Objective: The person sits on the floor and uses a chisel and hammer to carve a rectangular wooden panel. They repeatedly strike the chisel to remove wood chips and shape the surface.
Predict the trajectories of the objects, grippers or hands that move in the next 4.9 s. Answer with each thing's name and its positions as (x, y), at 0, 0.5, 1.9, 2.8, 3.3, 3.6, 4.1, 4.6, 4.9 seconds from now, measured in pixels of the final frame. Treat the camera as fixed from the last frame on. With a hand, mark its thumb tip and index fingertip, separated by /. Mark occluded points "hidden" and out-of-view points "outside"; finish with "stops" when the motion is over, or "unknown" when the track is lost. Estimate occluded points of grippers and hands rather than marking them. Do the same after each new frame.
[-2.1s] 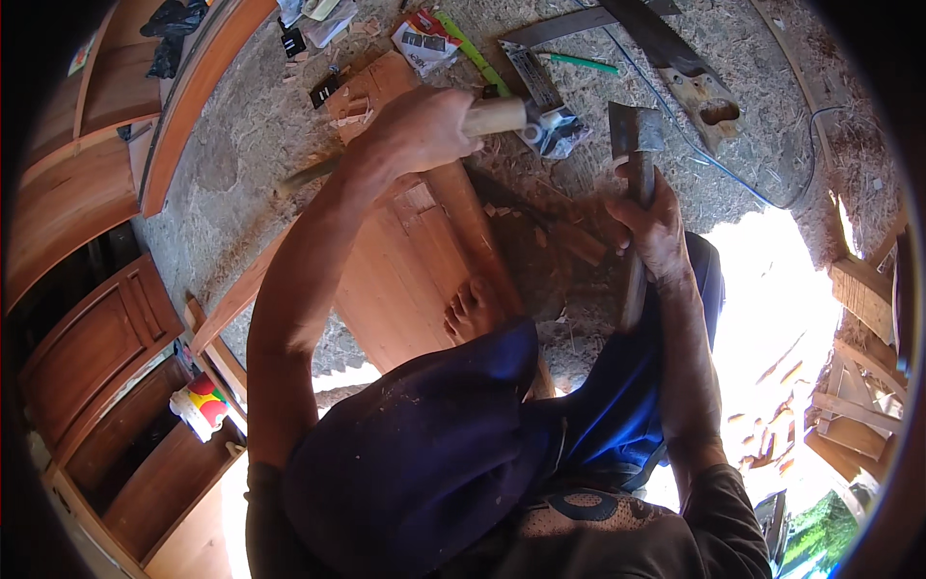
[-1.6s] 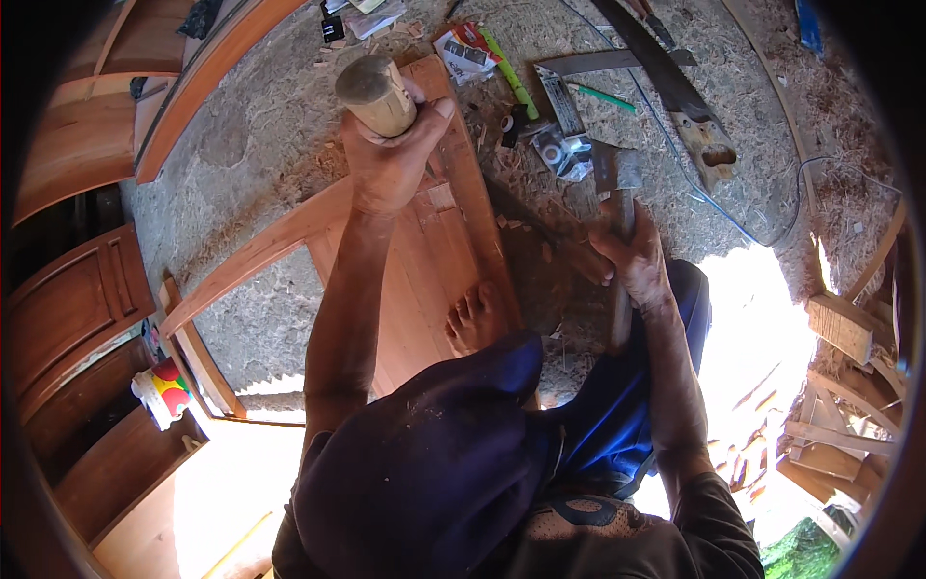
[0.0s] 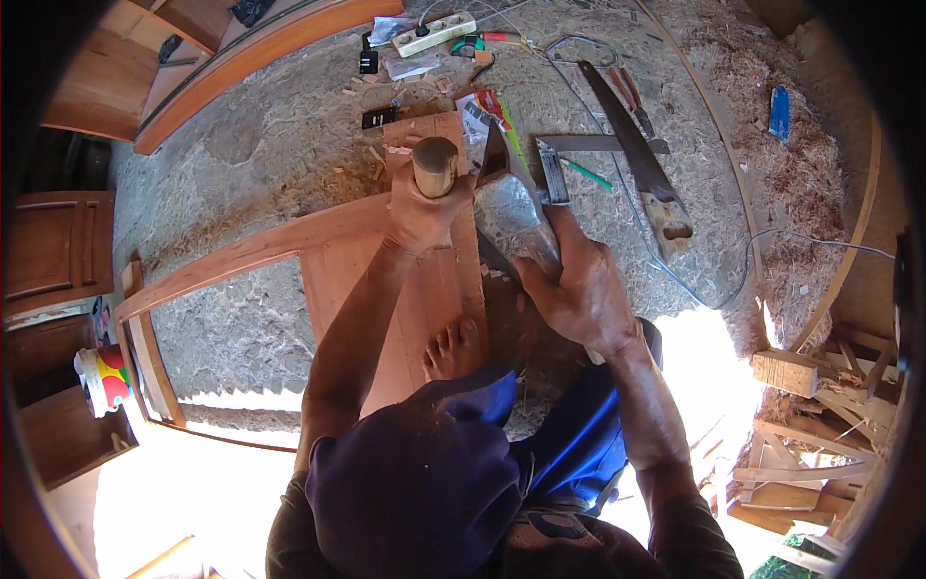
wooden-handled chisel: (434, 177) hidden (399, 147) (432, 194) (405, 188) (388, 185) (398, 149) (399, 167) (413, 180)
hatchet with wooden handle: (531, 246) (487, 177) (576, 236) (535, 250) (458, 219) (532, 251) (579, 253) (573, 269) (534, 268)
left hand: (467, 178)/(455, 161) (464, 200)/(459, 173) (445, 139)/(429, 133) (469, 204)/(449, 201) (441, 212)/(436, 184) (431, 180)/(413, 165) (447, 136)/(425, 141) (439, 156)/(424, 163) (452, 177)/(436, 177)
right hand: (530, 269)/(539, 217) (523, 233)/(514, 170) (541, 268)/(556, 223) (526, 269)/(537, 216) (500, 238)/(478, 192) (525, 272)/(530, 227) (546, 289)/(552, 247) (536, 301)/(547, 256) (521, 291)/(532, 232)

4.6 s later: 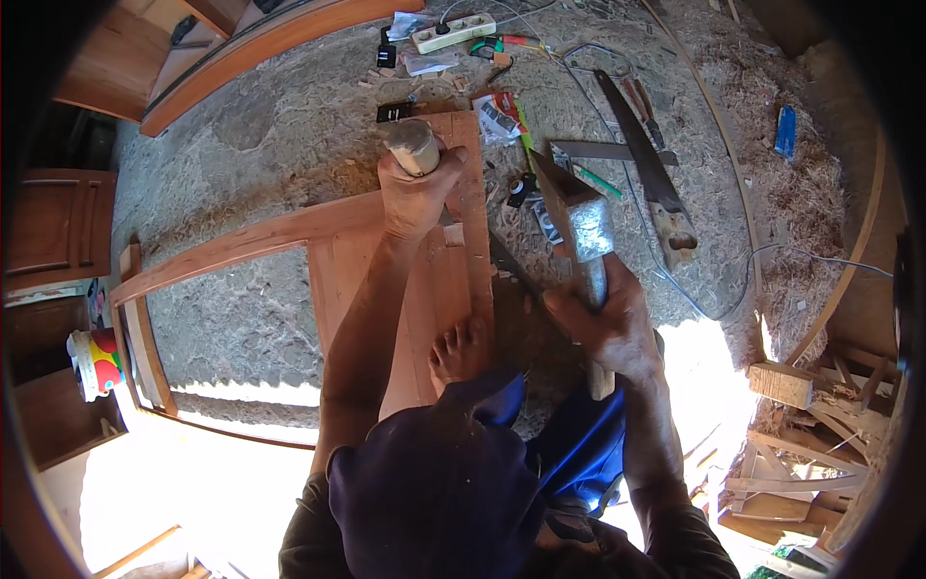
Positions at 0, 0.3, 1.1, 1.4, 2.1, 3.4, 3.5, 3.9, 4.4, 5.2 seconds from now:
wooden-handled chisel: (418, 159) (431, 173) (405, 183) (396, 187) (380, 183) (423, 202) (434, 185) (493, 104) (572, 195) (570, 235)
hatchet with wooden handle: (589, 269) (553, 266) (466, 190) (555, 231) (533, 191) (519, 151) (498, 191) (620, 265) (625, 291) (621, 291)
left hand: (459, 151)/(443, 157) (470, 173)/(454, 172) (443, 193)/(432, 169) (432, 178)/(417, 175) (423, 174)/(403, 143) (469, 189)/(455, 172) (451, 201)/(445, 187) (532, 111)/(513, 113) (590, 218)/(579, 210) (583, 252)/(582, 234)
right hand: (552, 299)/(563, 256) (540, 289)/(553, 230) (506, 219)/(489, 180) (554, 257)/(566, 207) (559, 237)/(559, 187) (554, 224)/(552, 144) (548, 234)/(528, 178) (589, 273)/(607, 243) (603, 291)/(610, 281) (601, 289)/(607, 281)

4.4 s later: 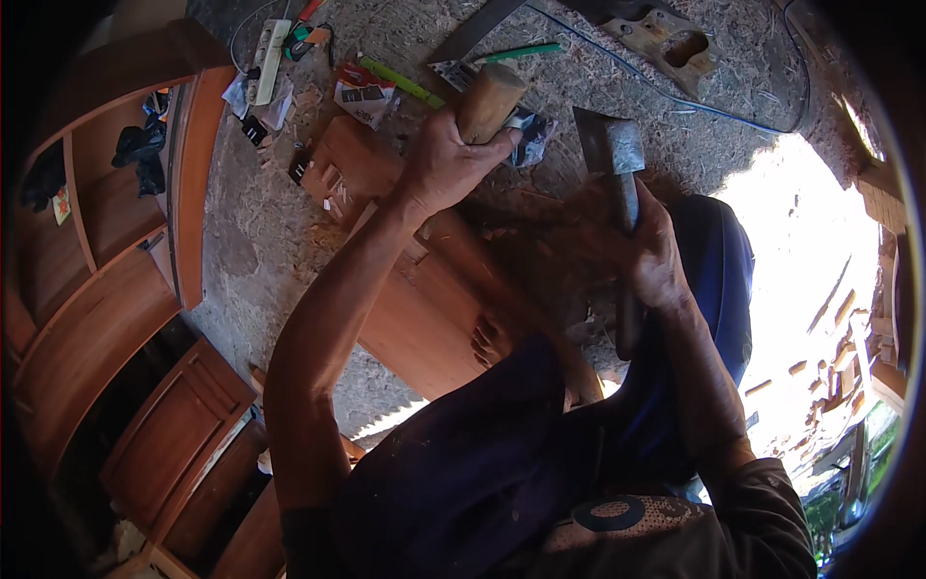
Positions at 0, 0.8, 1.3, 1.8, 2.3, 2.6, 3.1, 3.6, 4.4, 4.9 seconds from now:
wooden-handled chisel: (472, 127) (516, 164) (479, 141) (490, 138) (488, 138) (492, 145) (493, 139) (439, 135) (470, 145) (452, 155)
hatchet with wooden handle: (625, 200) (620, 202) (626, 181) (604, 141) (665, 110) (606, 138) (636, 125) (620, 171) (583, 134) (575, 137)
left hand: (517, 133)/(499, 133) (545, 176)/(532, 149) (520, 153)/(506, 134) (520, 152)/(506, 126) (520, 153)/(506, 130) (519, 154)/(510, 130) (525, 156)/(514, 132) (493, 142)/(478, 137) (505, 159)/(491, 135) (489, 160)/(474, 140)
right hand: (590, 223)/(597, 197) (588, 220)/(595, 197) (597, 211)/(604, 169) (598, 170)/(596, 119) (619, 115)/(628, 86) (599, 170)/(602, 123) (597, 149)/(607, 110) (589, 195)/(593, 155) (575, 169)/(576, 114) (573, 177)/(570, 129)

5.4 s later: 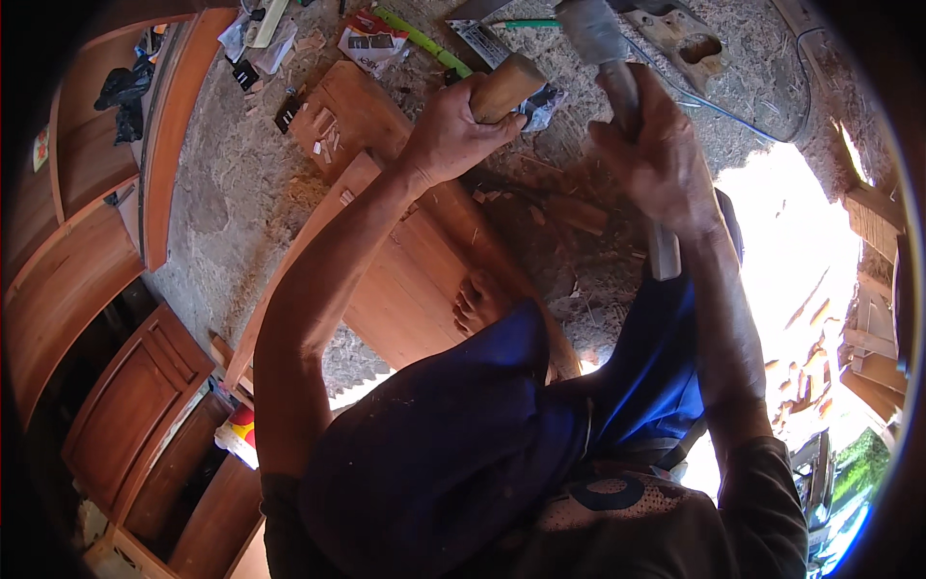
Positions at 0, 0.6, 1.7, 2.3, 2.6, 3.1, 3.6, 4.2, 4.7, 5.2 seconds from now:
wooden-handled chisel: (483, 107) (460, 119) (369, 230) (379, 211) (384, 219) (273, 191) (310, 180) hidden hidden (307, 229)
hatchet with wooden handle: (621, 96) (609, 151) (600, 167) (567, 181) (567, 182) (572, 182) (560, 206) (312, 260) (250, 283) (361, 247)
left hand: (521, 124)/(511, 97) (502, 148)/(482, 139) (387, 229)/(396, 209) (394, 221)/(403, 206) (401, 216)/(397, 205) (313, 159)/(290, 160) (345, 156)/(326, 161) (359, 191)/(329, 175) (346, 188)/(323, 162) (334, 204)/(303, 191)
right hand: (600, 125)/(610, 92) (582, 170)/(588, 144) (578, 187)/(585, 158) (545, 213)/(548, 184) (548, 215)/(551, 187) (548, 211)/(551, 175) (530, 239)/(539, 200) (394, 263)/(326, 231) (345, 283)/(270, 254) (420, 270)/(368, 225)

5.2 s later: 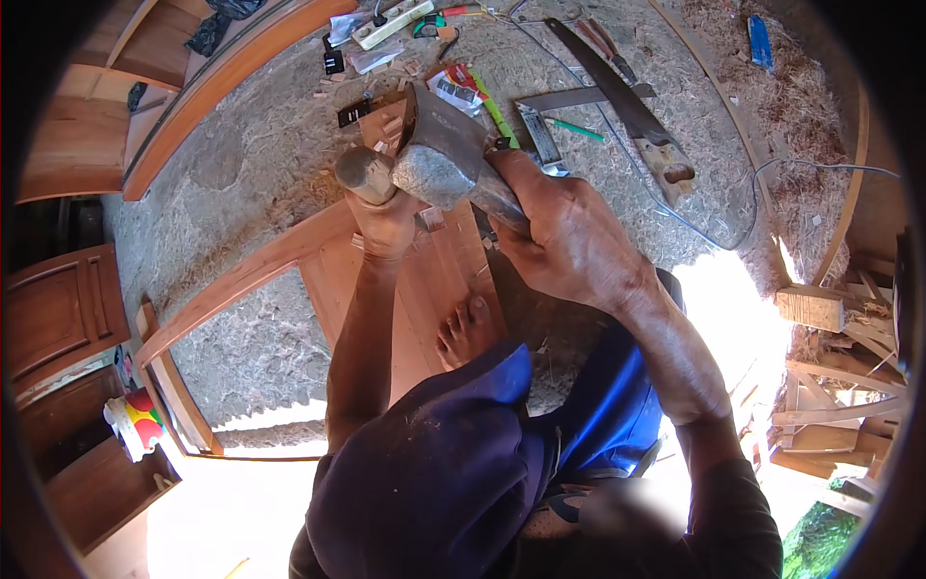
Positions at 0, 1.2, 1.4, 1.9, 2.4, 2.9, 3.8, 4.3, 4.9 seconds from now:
wooden-handled chisel: (375, 185) (374, 182) (370, 186) (393, 181) (397, 185) (348, 207) (332, 137) (378, 152) (377, 159)
hatchet with wooden handle: (477, 185) (558, 214) (549, 218) (531, 212) (480, 170) (477, 194) (497, 166) (555, 184) (433, 138)
left hand: (413, 175)/(391, 154) (404, 162)/(388, 167) (401, 164)/(385, 168) (428, 162)/(410, 169) (434, 169)/(420, 175) (376, 178)/(363, 178) (368, 114)/(348, 106) (420, 137)/(402, 141) (439, 166)/(423, 148)
right hand: (511, 221)/(497, 171) (541, 245)/(546, 196) (532, 249)/(536, 205) (520, 246)/(523, 197) (489, 213)/(485, 146) (514, 223)/(497, 175) (511, 207)/(501, 149) (534, 228)/(536, 174) (502, 178)/(465, 113)

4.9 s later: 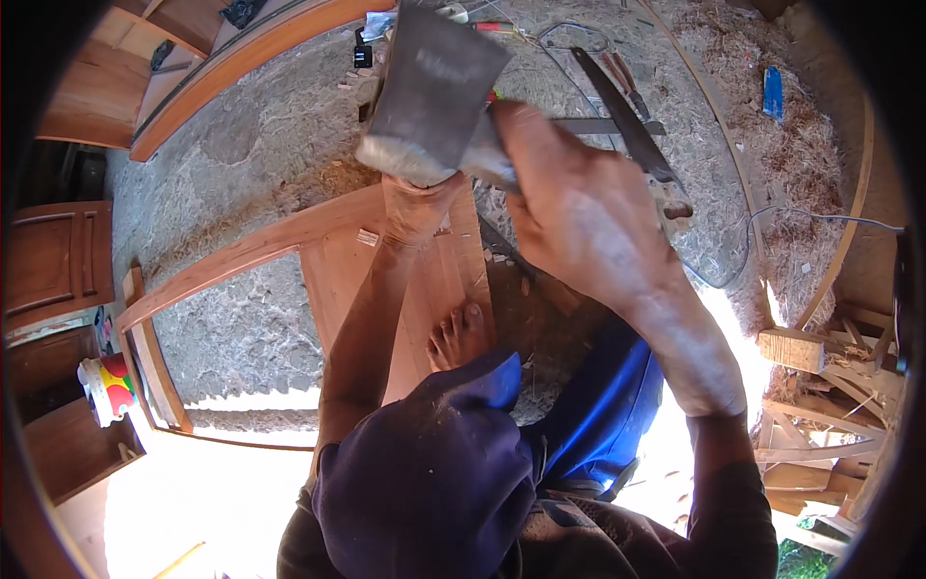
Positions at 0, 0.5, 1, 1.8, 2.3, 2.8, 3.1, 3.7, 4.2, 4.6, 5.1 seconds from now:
wooden-handled chisel: (401, 155) (400, 161) (398, 183) (522, 112) (554, 176) (552, 183) (552, 185) (547, 178) (547, 190) stops
hatchet with wooden handle: (470, 142) (503, 191) (480, 158) (572, 250) (597, 247) stops
left hand: (459, 172)/(446, 153) (439, 164)/(422, 138) (450, 171)/(435, 155) (547, 139)/(550, 103) (572, 200)/(562, 193) (565, 206)/(563, 198) (565, 206)/(561, 196) (560, 200)/(554, 188) (559, 209)/(559, 193) stops
right hand: (526, 190)/(505, 124) (517, 227)/(518, 170) (516, 207)/(505, 141) (549, 261)/(559, 240) (579, 250)/(581, 241) (575, 250)/(582, 236) (576, 245)/(579, 241) stops

